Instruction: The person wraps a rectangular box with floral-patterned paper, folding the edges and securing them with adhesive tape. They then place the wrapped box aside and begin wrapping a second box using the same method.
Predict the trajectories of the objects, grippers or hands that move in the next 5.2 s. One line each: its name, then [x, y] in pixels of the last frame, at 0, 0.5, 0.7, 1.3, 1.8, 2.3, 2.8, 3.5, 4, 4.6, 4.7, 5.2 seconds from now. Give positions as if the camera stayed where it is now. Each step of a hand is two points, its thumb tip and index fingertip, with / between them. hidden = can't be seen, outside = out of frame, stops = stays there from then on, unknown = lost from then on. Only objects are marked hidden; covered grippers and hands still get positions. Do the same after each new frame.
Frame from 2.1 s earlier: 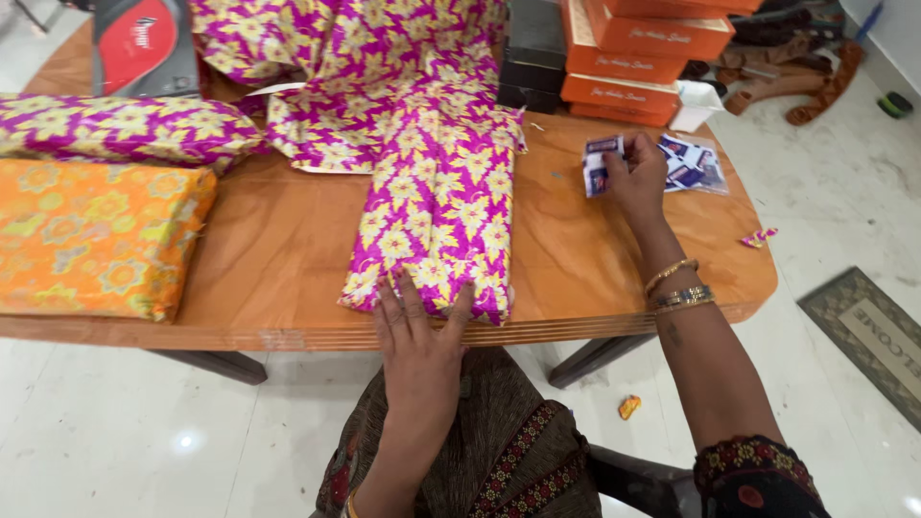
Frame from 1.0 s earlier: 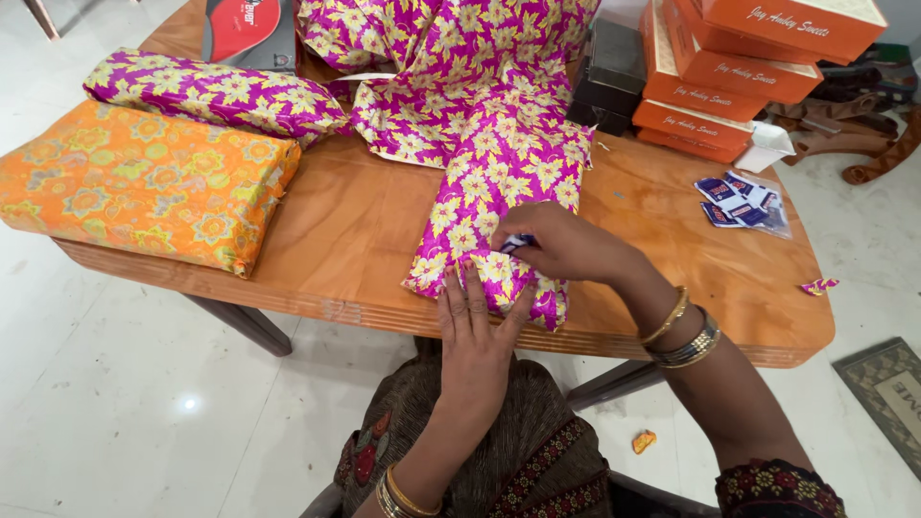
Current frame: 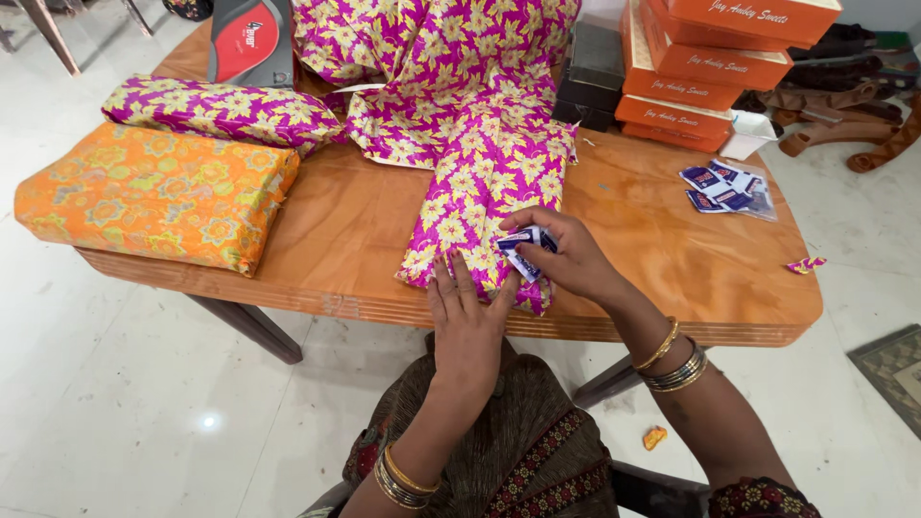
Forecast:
flat box wrapped in magenta floral paper: [489, 209] [488, 209] [489, 209] [477, 210] [463, 199] [456, 204] [450, 228] [449, 227] [445, 222] [435, 220] stops
strip of blue and white sachets: [525, 249] [530, 247] [530, 249] [518, 259] [453, 231] [590, 156] [604, 169] [583, 184] [590, 172] [594, 183] stops
left hand: [488, 309]/[511, 268] [501, 316]/[505, 260] [495, 294]/[505, 254] [481, 281]/[462, 257] [428, 277]/[375, 225] [486, 273]/[402, 207] [433, 308]/[389, 212] [373, 219]/[365, 206] [377, 217]/[368, 204] [393, 223]/[369, 205] [394, 223]/[369, 204] [396, 225]/[366, 196]
right hand: [519, 247]/[505, 228] [523, 240]/[517, 223] [529, 241]/[526, 227] [521, 252]/[527, 237] [456, 223]/[459, 206] [598, 146]/[608, 133] [609, 164]/[616, 155] [588, 171]/[599, 163] [576, 158]/[590, 144] [484, 208]/[476, 165] [482, 211]/[474, 162] [485, 214]/[474, 178]

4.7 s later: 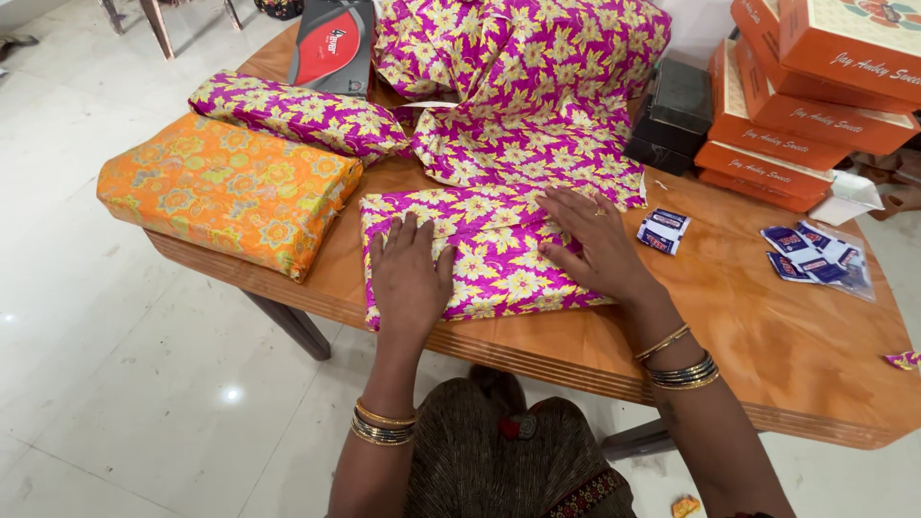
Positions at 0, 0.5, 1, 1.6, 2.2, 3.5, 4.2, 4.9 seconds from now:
left hand: [449, 248]/[426, 225] [451, 250]/[425, 218] [467, 250]/[440, 216] [469, 248]/[449, 220] [453, 232]/[442, 229] [470, 197]/[480, 192] [488, 223]/[500, 196] [484, 226]/[509, 210]
right hand: [542, 250]/[541, 198] [545, 253]/[538, 213] [542, 258]/[538, 228] [538, 263]/[537, 227] [532, 270]/[535, 226] [533, 269]/[532, 229] [546, 242]/[546, 217] [578, 217]/[572, 203]

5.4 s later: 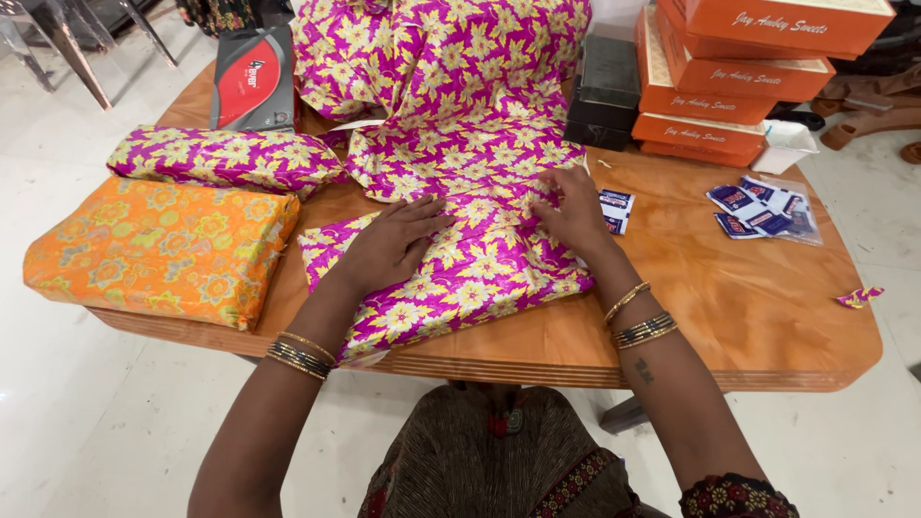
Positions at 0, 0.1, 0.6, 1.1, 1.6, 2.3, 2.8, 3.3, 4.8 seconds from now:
right hand: [532, 206]/[541, 178] [531, 206]/[549, 163] [521, 228]/[544, 162] [504, 213]/[500, 173] [503, 212]/[507, 188] [546, 189]/[549, 187] [514, 210]/[506, 197] [512, 206]/[516, 211] [588, 183]/[553, 206]

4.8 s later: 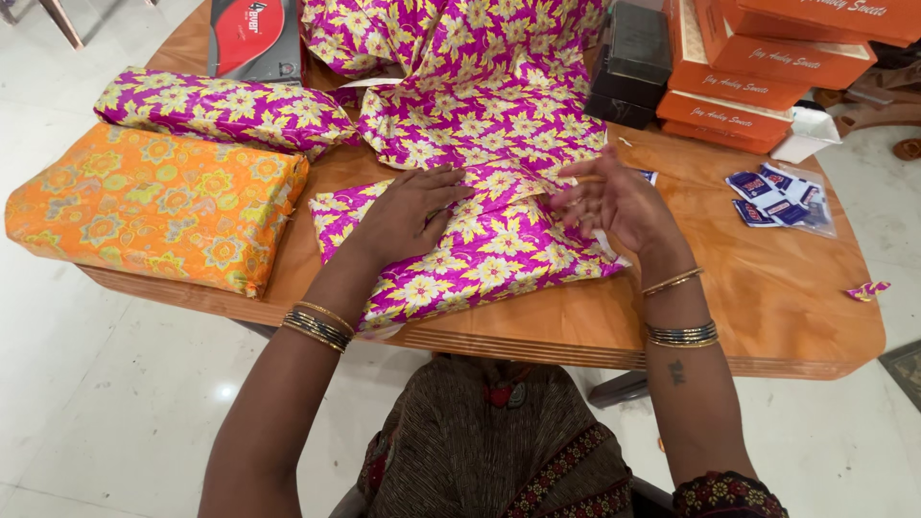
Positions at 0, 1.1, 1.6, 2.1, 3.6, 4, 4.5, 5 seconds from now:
right hand: [611, 155]/[572, 178] [608, 198]/[585, 203] [646, 195]/[647, 202] [626, 272]/[620, 257] [610, 287]/[608, 270] [603, 284]/[609, 251] [602, 283]/[601, 260] [621, 270]/[599, 263]

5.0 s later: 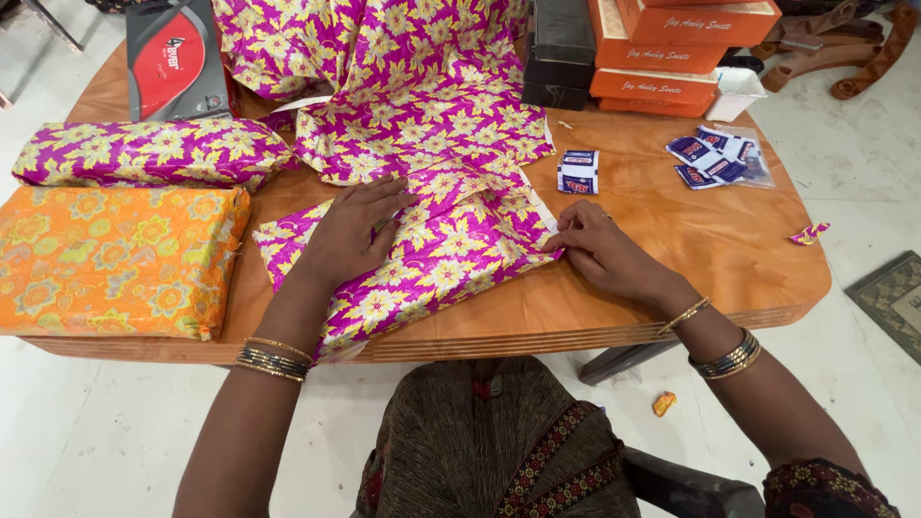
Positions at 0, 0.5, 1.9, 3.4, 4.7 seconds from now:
right hand: [571, 253]/[550, 250] [555, 236]/[538, 230] [542, 239]/[555, 240] [534, 243]/[551, 232] [521, 171]/[531, 162]

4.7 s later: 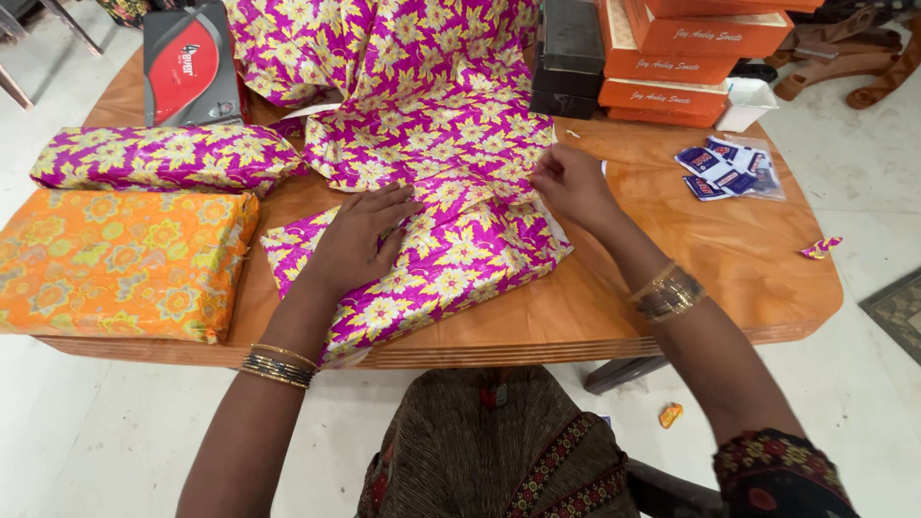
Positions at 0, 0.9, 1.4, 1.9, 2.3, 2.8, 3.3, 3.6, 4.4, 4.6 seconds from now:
right hand: [530, 180]/[540, 171] [502, 186]/[514, 168] [497, 173]/[502, 159] [500, 171]/[510, 160] [497, 172]/[509, 162] [498, 175]/[506, 163] [504, 180]/[495, 173] [506, 186]/[496, 180] [494, 187]/[485, 172] [494, 181]/[485, 174]

